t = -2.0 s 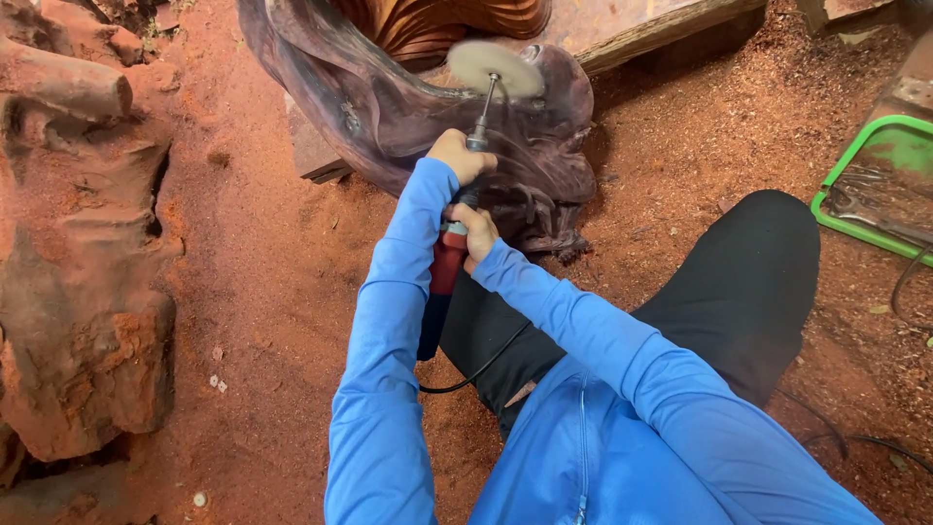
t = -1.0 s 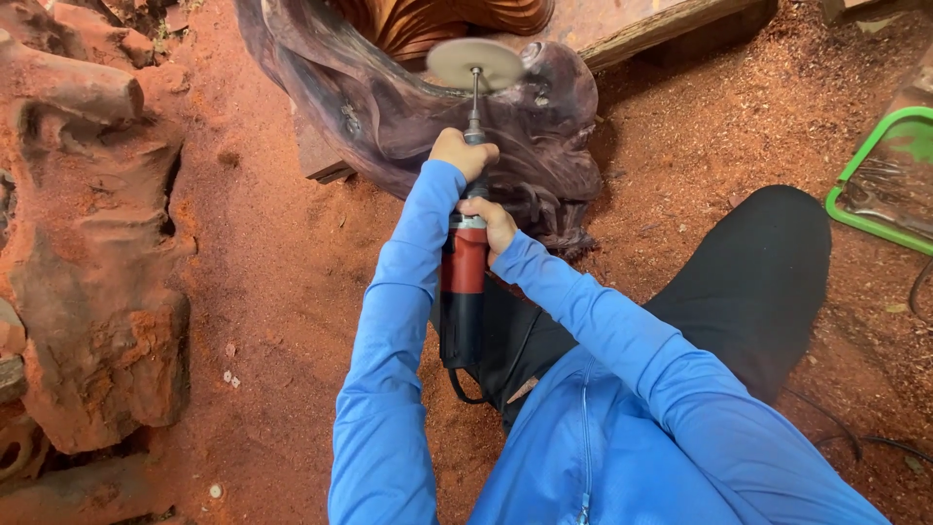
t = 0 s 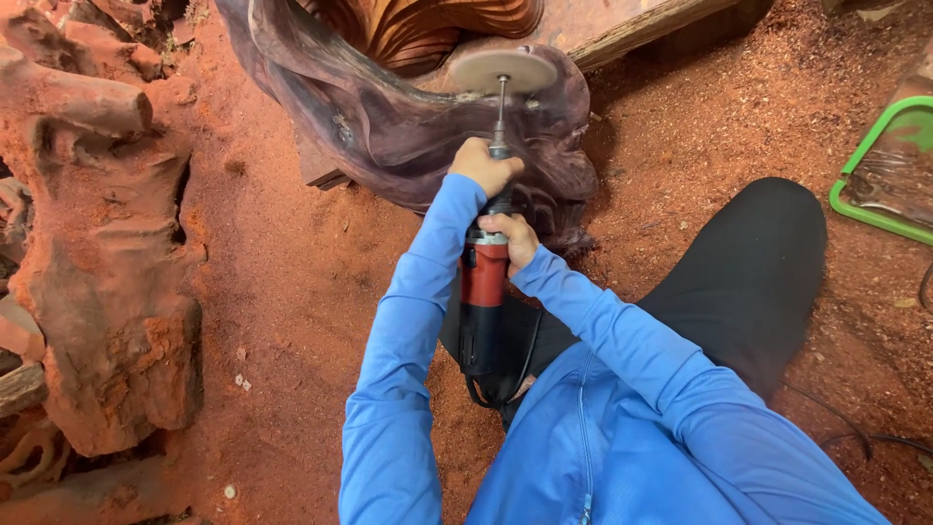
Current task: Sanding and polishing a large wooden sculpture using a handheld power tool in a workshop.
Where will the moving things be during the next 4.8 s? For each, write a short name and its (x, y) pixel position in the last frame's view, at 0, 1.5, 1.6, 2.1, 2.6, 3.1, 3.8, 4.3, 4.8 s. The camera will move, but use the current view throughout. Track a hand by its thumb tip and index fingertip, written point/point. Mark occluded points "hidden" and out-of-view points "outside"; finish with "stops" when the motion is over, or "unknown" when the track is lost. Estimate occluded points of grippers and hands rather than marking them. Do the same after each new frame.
red and black grinder with sanding disc: (488, 238) (526, 254) (538, 261) (536, 219) (545, 226) (572, 234) (593, 233) (602, 229) (541, 181)
left hand: (522, 169)/(507, 169) (560, 189)/(545, 193) (581, 200)/(569, 199) (563, 139)/(558, 128) (567, 149)/(559, 135) (601, 163)/(587, 168) (598, 171)/(594, 171) (607, 158)/(608, 152) (516, 115)/(515, 120)
right hand: (475, 220)/(480, 219) (514, 240)/(514, 236) (522, 247)/(526, 239) (547, 202)/(531, 197) (550, 205)/(535, 209) (578, 222)/(568, 211) (607, 220)/(586, 229) (618, 247)/(608, 194) (586, 302)/(583, 204)

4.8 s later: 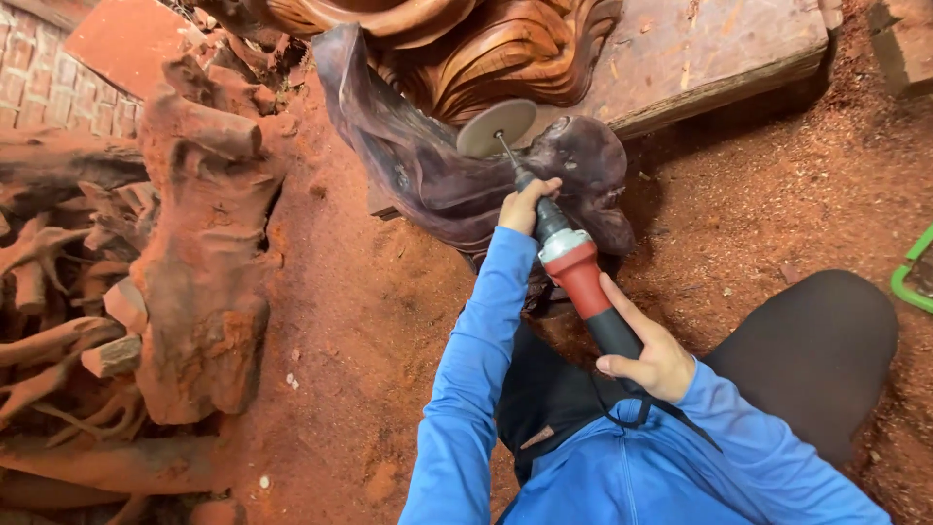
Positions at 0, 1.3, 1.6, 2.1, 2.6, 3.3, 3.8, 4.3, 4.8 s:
red and black grinder with sanding disc: (564, 246) (480, 244) (485, 251) (477, 241) (492, 253) (490, 261) (500, 265) (505, 264) (542, 278)
left hand: (551, 182)/(551, 186) (479, 176)/(479, 184) (478, 186)/(478, 187) (477, 175)/(472, 173) (492, 183)/(489, 176) (480, 191)/(463, 167) (494, 192)/(469, 170) (494, 190)/(470, 167) (540, 209)/(505, 173)
right hand: (588, 369)/(596, 276) (494, 382)/(508, 277) (495, 391)/(510, 285) (490, 383)/(504, 280) (504, 389)/(517, 289) (527, 400)/(528, 303) (533, 392)/(533, 291) (539, 389)/(536, 287) (572, 401)/(581, 304)

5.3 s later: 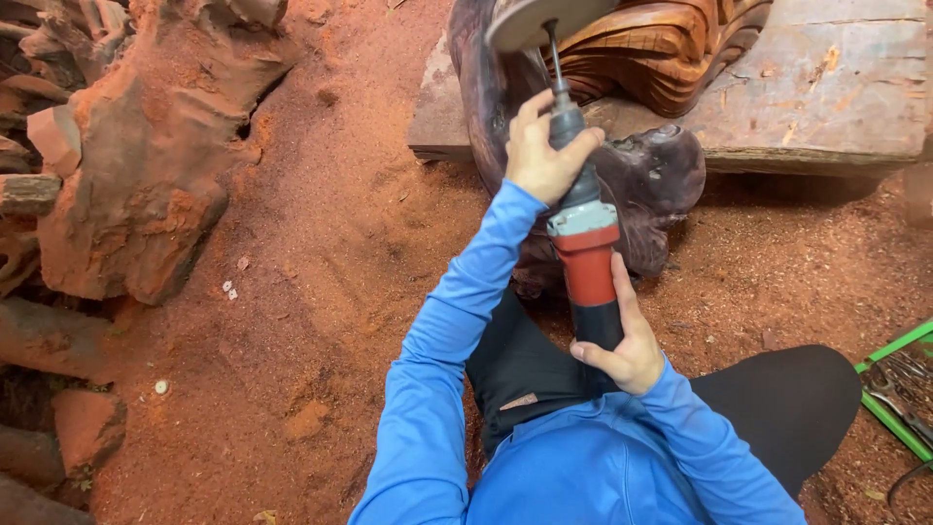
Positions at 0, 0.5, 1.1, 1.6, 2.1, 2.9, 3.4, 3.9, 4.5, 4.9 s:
red and black grinder with sanding disc: (583, 220) (575, 228) (562, 234) (546, 204) (558, 203) (569, 214) (561, 200) (600, 195) (599, 128) (574, 129)
left hand: (599, 136)/(576, 130) (584, 143)/(544, 102) (583, 157)/(555, 130) (563, 116)/(548, 118) (567, 113)/(554, 102) (602, 133)/(577, 105) (585, 112)/(546, 70) (634, 95)/(626, 85) (598, 20)/(594, 2) (561, 22)/(581, 24)
right hand: (579, 352)/(615, 259) (573, 358)/(607, 265) (529, 337)/(594, 251) (528, 317)/(574, 224) (551, 316)/(588, 225) (545, 320)/(612, 223) (554, 313)/(601, 208) (579, 293)/(641, 207) (615, 298)/(624, 187) (586, 295)/(598, 195)

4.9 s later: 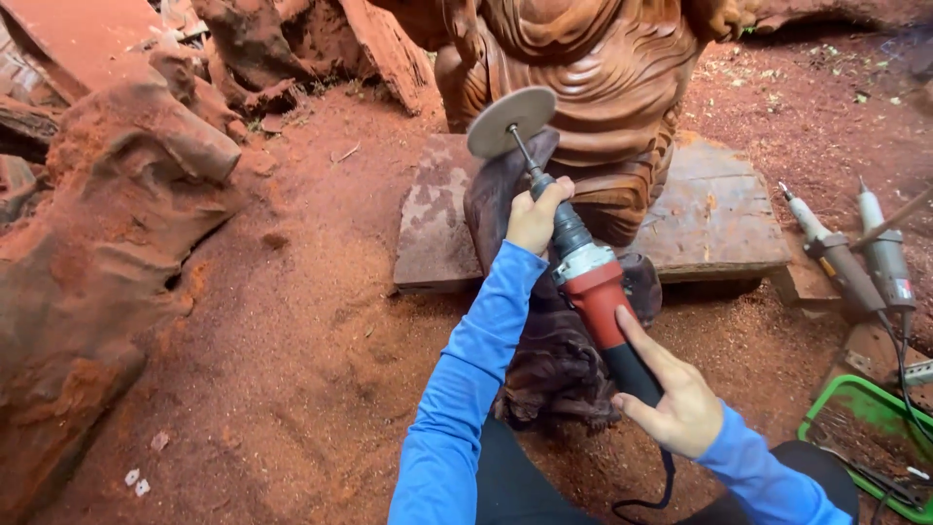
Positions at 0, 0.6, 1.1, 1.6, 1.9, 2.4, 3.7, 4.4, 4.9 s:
red and black grinder with sanding disc: (586, 264) (558, 298) (505, 401) (576, 258) (561, 286) (570, 288) (567, 332) (583, 337) (589, 330)
left hand: (563, 186)/(570, 187) (516, 237)/(530, 229) (449, 365)/(459, 357) (511, 216)/(522, 210) (499, 243)/(497, 223) (511, 246)/(504, 225) (498, 301)/(499, 271) (508, 307)/(524, 303) (513, 297)/(519, 271)
right hand: (625, 406)/(623, 317) (647, 433)/(607, 341) (631, 492)/(573, 423) (716, 351)/(665, 290) (694, 380)/(641, 320) (704, 383)/(651, 320) (721, 413)/(650, 357) (750, 426)/(674, 367) (760, 422)/(683, 360)

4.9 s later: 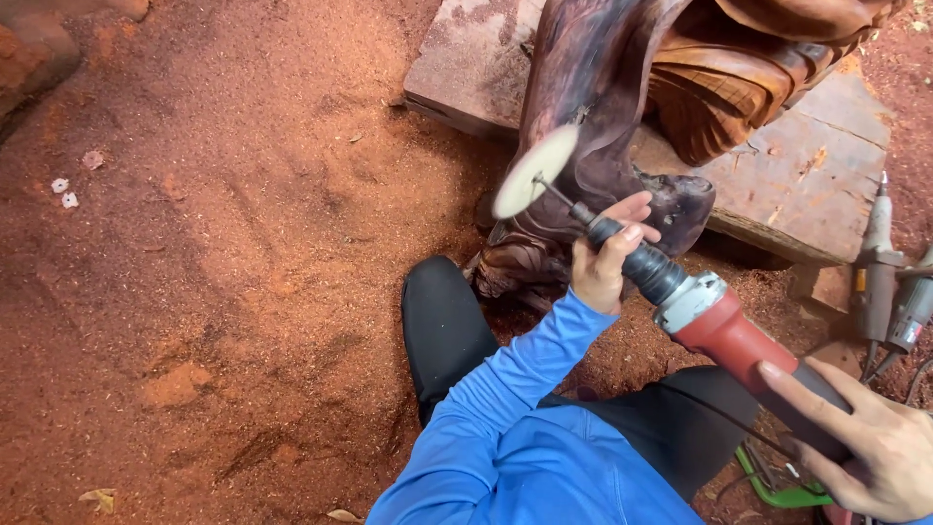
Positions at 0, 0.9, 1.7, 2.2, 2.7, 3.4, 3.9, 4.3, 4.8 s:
red and black grinder with sanding disc: (690, 302) (761, 414) (817, 431) (750, 432) (711, 432) (729, 394) (764, 398) (785, 419) (777, 427)
dark purplish curved wood sculpture: (595, 139) (595, 139) (619, 191) (528, 220) (491, 252) (529, 266) (689, 313) (707, 256) (698, 230)
left hand: (632, 234)/(644, 201) (845, 253)/(817, 232) (682, 55)/outside (541, 127)/(557, 4) (424, 137)/(435, 77) (532, 173)/(532, 108) (837, 299)/outside (862, 153)/(918, 135) (870, 105)/(888, 96)
right hand: (813, 455)/(774, 371) (751, 484)/(719, 407) (794, 477)/(767, 415) unknown

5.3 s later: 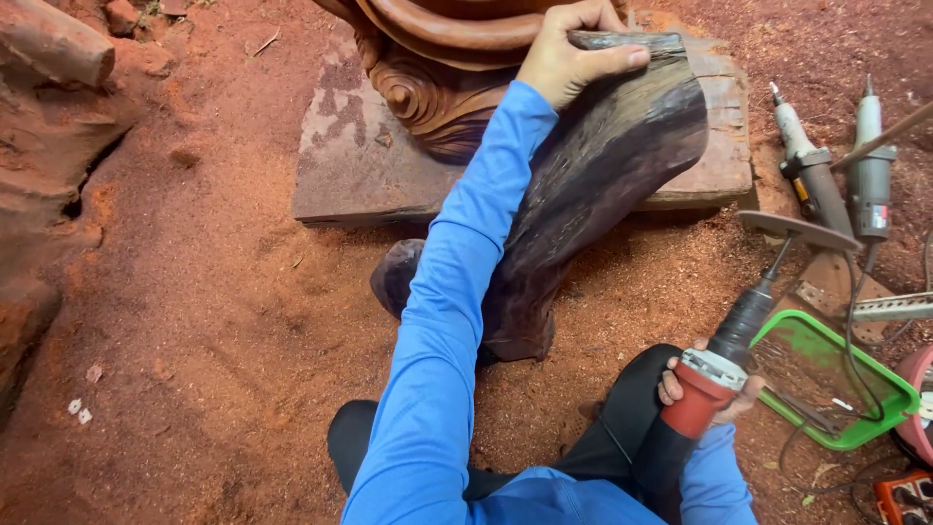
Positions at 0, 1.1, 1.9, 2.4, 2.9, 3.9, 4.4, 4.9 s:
red and black grinder with sanding disc: (713, 369) (707, 367) (712, 375) (722, 354) (716, 381) (714, 382) (644, 356) (718, 280)
dark purplish curved wood sculpture: (554, 219) (570, 209) (570, 233) hidden hidden (497, 229) stops
left hand: (642, 61)/(619, 53) (659, 34)/(618, 29) (676, 75)/(631, 61) unknown
right hand: (758, 385)/(699, 346) (753, 379)/(696, 343) (756, 384)/(697, 350) (767, 365)/(710, 332) (764, 397)/(704, 357) (731, 416)/(731, 335) (665, 474)/(688, 393) (805, 408)/(790, 319)

